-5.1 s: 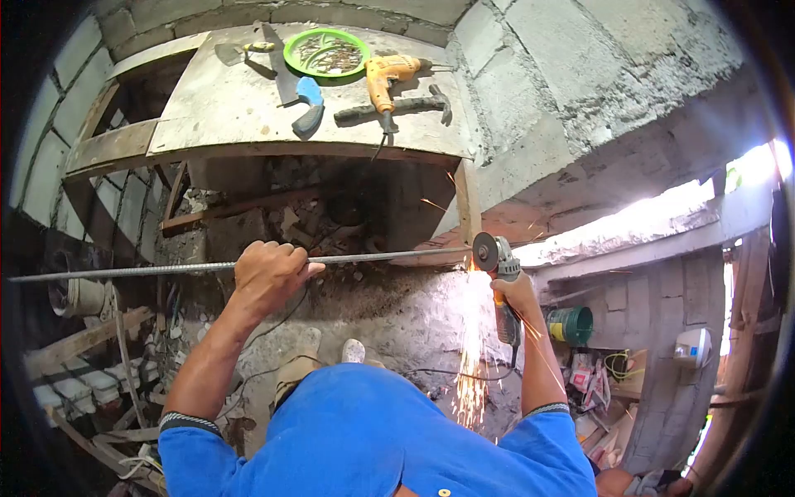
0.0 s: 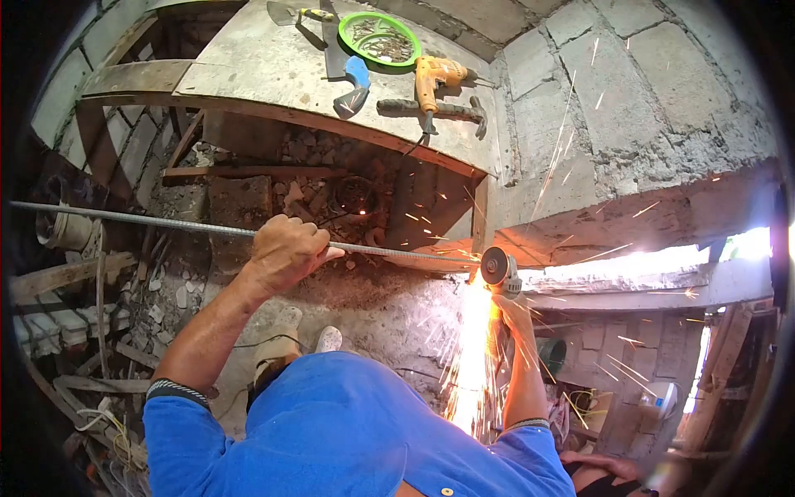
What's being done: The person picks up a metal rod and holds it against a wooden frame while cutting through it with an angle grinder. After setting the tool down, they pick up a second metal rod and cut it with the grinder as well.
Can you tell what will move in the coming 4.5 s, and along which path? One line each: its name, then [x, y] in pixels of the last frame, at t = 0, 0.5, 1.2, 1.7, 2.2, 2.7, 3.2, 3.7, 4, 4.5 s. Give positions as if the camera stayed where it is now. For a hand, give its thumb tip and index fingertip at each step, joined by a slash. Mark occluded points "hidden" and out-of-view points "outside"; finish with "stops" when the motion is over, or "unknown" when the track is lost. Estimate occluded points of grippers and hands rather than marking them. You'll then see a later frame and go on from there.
gray angle grinder: hidden hidden [508, 308] [510, 335] [498, 343] [442, 345] [310, 318] [223, 193] [228, 76] [246, 36]
shorter steel rebar rod: [248, 234] [250, 234] [250, 233] [244, 240] [237, 245] stops
left hand: [337, 256]/[311, 251] [339, 257]/[310, 252] [337, 253]/[312, 249] [379, 293]/[372, 261] [460, 382]/[460, 349] [399, 375]/[396, 345] [294, 359]/[283, 331] [227, 248]/[217, 229] [241, 119]/[229, 116] [260, 61]/[250, 70]

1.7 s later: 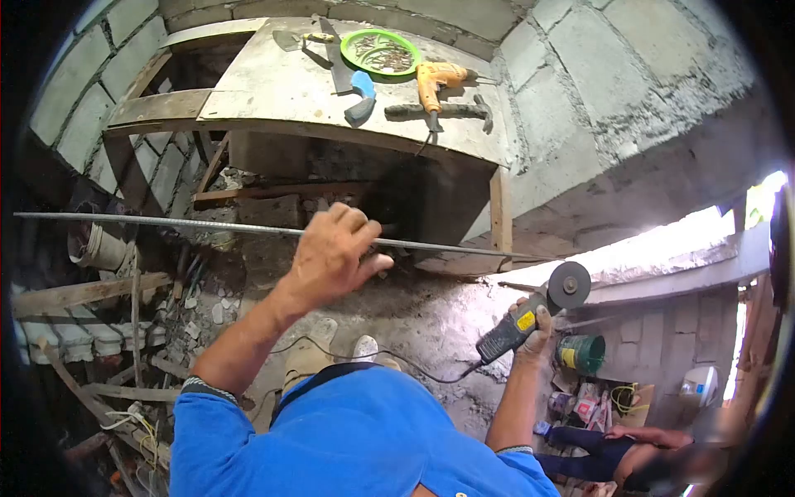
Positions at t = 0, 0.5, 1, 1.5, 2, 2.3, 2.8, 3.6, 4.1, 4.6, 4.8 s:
gray angle grinder: [532, 316] [517, 320] [463, 327] [337, 312] [253, 199] [248, 100] [257, 65] [261, 65] [258, 67] [261, 61] [261, 60]
left hand: [389, 268]/[379, 237] [484, 367]/[483, 334] [423, 363]/[420, 333] [321, 353]/[311, 329] [255, 247]/[245, 232] [261, 133]/[251, 133] [273, 83]/[265, 92] [280, 89]/[247, 88] [281, 97]/[244, 86] [273, 92]/[249, 84] [277, 90]/[245, 82]
right hand: [541, 308]/[532, 295] [524, 318]/[510, 303] [456, 325]/[453, 317] [331, 310]/[327, 311] [352, 304]/[351, 306] [425, 354]/[432, 352] [447, 339]/[452, 339] [440, 329]/[448, 332] [435, 332]/[441, 332] [445, 344]/[446, 346] [447, 345]/[447, 346]

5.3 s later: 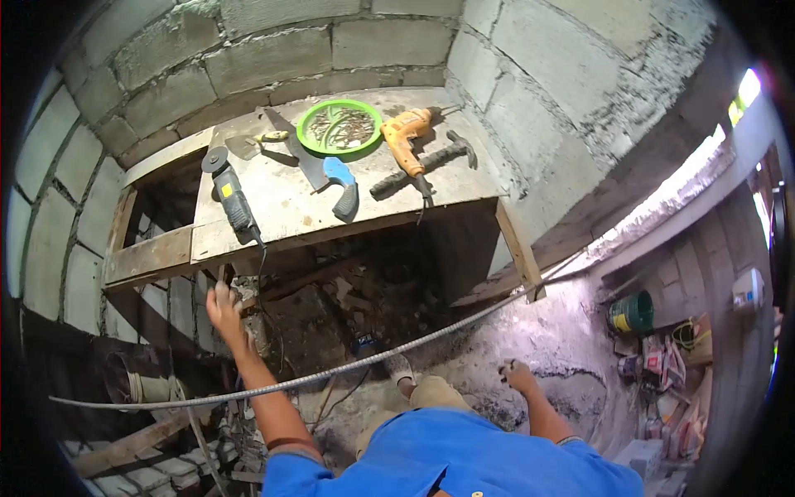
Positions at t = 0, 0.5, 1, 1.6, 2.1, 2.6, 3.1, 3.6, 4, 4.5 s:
shorter steel rebar rod: [317, 376] [295, 428] [329, 372] [396, 258] [336, 280] [303, 407] [365, 429] [269, 384] [249, 360] [203, 360]
long steel rebar rod: [565, 266] [565, 266] [558, 281] [562, 318] [540, 337] [556, 335] [566, 345] [543, 311] [543, 316] [489, 360]
left hand: [219, 289]/[213, 286] [140, 429]/[155, 393] [69, 352]/[84, 339] [198, 4]/[259, 12] [245, 205]/[284, 218] [181, 402]/[200, 400] [172, 362]/[201, 361] [149, 398]/[194, 387] [124, 348]/[167, 341] [47, 228]/[74, 215]
right hand: [504, 367]/[504, 367] [470, 332]/[485, 297] [477, 308]/[495, 311] [503, 332]/[507, 345] [474, 351]/[478, 357] [468, 382]/[472, 383] [483, 361]/[486, 354] [546, 314]/[527, 323] [540, 322]/[535, 325] [452, 387]/[442, 390]

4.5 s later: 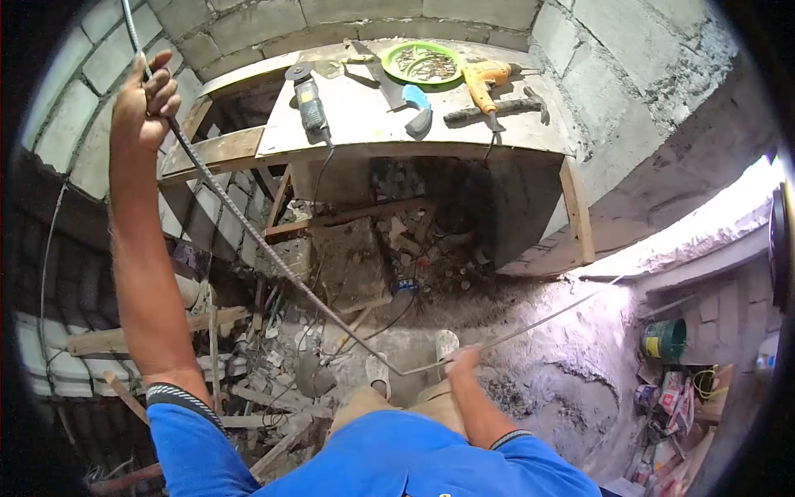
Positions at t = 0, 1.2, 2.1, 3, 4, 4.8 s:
shorter steel rebar rod: [242, 219] [166, 314] [251, 208] [349, 142] [351, 139] [389, 168]
long steel rebar rod: [522, 331] [571, 250] [522, 252] stops
left hand: [139, 57]/[169, 53] [71, 254]/[81, 242] [99, 203]/[113, 195] [237, 145]/[254, 137] [285, 139]/[298, 134] [179, 157]/[197, 157]
right hand: [479, 342]/[468, 342] [577, 240]/[567, 245] [491, 294]/[478, 304] [479, 374]/[485, 384] [513, 370]/[518, 367] [549, 216]/[571, 182]

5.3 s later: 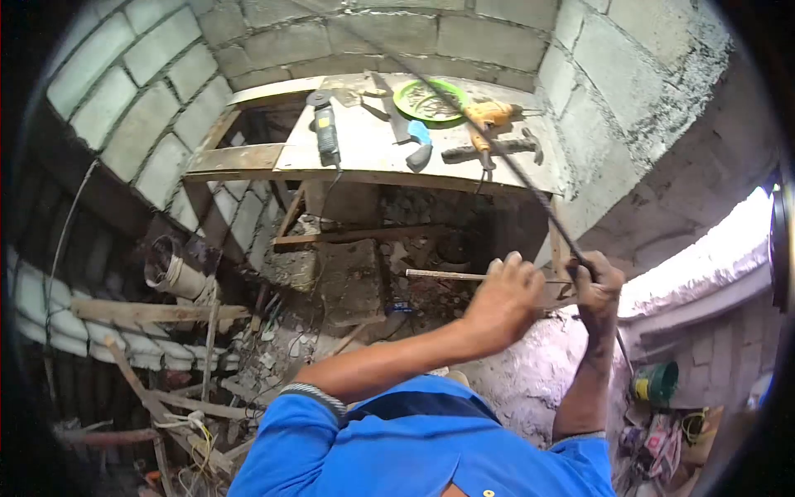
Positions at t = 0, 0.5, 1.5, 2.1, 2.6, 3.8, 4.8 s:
shorter steel rebar rod: [497, 149] [564, 227] [351, 253] [292, 278] [296, 277] [404, 238] [350, 216]
long steel rebar rod: [478, 277] [507, 274] [330, 281] [341, 283] [344, 283] [426, 256] [394, 255]
left hand: [532, 295]/[535, 268] [479, 278]/[465, 276] [294, 267]/[309, 232] [281, 280]/[276, 277] [291, 288]/[287, 274] [249, 237]/[236, 224] [240, 202]/[223, 210]
right hand: [575, 264]/[571, 263] [605, 325]/[608, 330] [496, 297]/[506, 298] [480, 282]/[490, 279] [474, 288]/[492, 278] [289, 243]/[324, 241] [270, 238]/[292, 215]

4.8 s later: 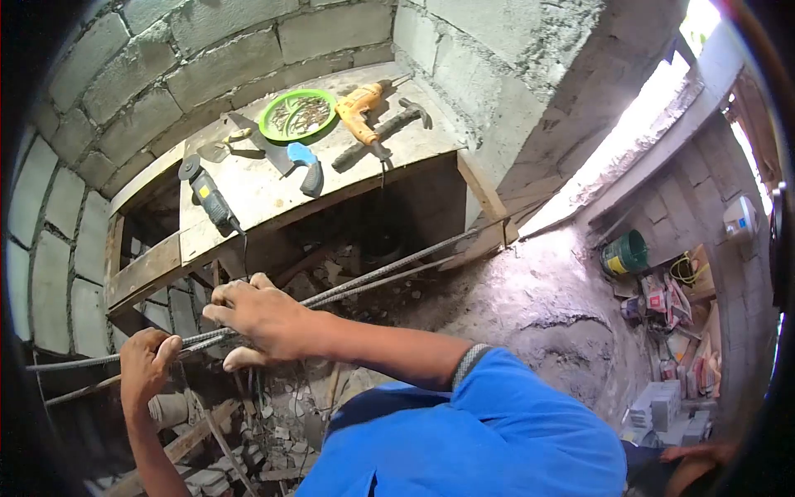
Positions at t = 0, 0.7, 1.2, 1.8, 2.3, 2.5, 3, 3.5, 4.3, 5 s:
gray angle grinder: [207, 194] [207, 194] [207, 194] [207, 194] [207, 194] [206, 189] [188, 207] [347, 375] [546, 277] [546, 276]
shorter steel rebar rod: [292, 307] [226, 283] [412, 150] [466, 145] [458, 150] stops
left hand: [175, 339]/[165, 351] [230, 355]/[193, 275] [281, 400]/[268, 380] [309, 389]/[295, 385] [213, 227]/[192, 230] [235, 200]/[207, 208] [202, 219]/[202, 221] [371, 407]/[347, 391] [550, 322]/[527, 297] [556, 318]/[544, 301]
right hand: [228, 366]/[231, 328] [260, 294]/[271, 292] [416, 218]/[423, 232] [443, 197]/[449, 202] [462, 315]/[469, 314] [502, 366]/[506, 370] [501, 390]/[501, 392] [456, 346]/[449, 347] [567, 276]/[539, 273] [563, 274]/[536, 271]

